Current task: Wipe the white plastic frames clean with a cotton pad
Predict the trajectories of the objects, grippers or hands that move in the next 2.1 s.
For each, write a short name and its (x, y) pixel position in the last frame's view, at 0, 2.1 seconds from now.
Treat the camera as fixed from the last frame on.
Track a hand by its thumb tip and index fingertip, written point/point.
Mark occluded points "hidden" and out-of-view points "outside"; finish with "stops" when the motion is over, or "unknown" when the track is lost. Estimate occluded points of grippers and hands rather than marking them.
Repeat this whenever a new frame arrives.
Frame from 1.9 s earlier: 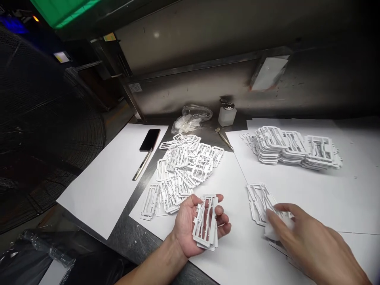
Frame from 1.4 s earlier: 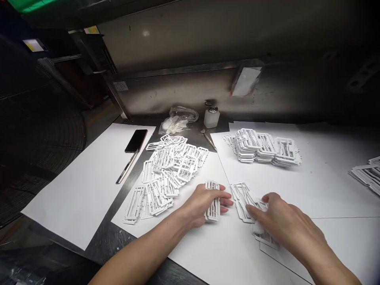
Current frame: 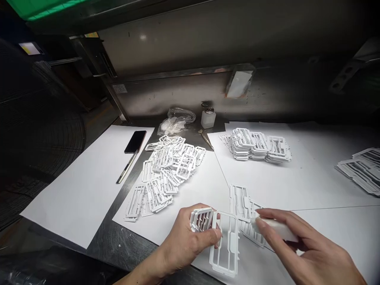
left hand: (225, 233)/(221, 224) (257, 209)/(240, 192)

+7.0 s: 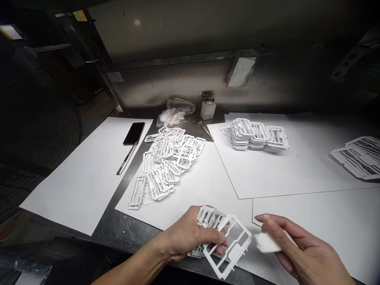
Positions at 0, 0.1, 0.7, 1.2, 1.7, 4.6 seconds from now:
white cotton pad: (271, 242) (266, 226) hidden hidden (248, 220) outside
bunch of white plastic frames: (207, 222) (208, 222) (198, 215) (198, 214) (206, 235) (208, 222)
white plastic frame: (228, 245) (227, 245) (215, 224) (221, 225) (212, 235) hidden
left hand: (232, 242)/(229, 235) (231, 241)/(228, 231) (219, 221)/(215, 217) (220, 215)/(214, 207) (212, 217)/(226, 230) (221, 205)/(218, 200)

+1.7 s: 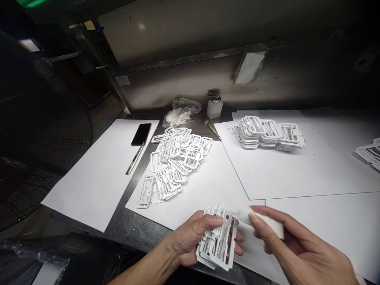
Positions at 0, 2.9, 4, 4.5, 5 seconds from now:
white cotton pad: (262, 222) outside hidden hidden (249, 215)
bunch of white plastic frames: (216, 237) (218, 223) (224, 220) (211, 214) (201, 240)
stack of white plastic frames: hidden outside hidden (263, 222) (263, 222)
white plastic frame: hidden hidden (250, 219) (228, 218) (216, 238)
left hand: (222, 218)/(238, 232) (231, 206)/(228, 201) (254, 227)/(238, 202) (237, 230)/(221, 199) (212, 224)/(228, 231)
right hand: (250, 217)/(251, 211) outside unknown

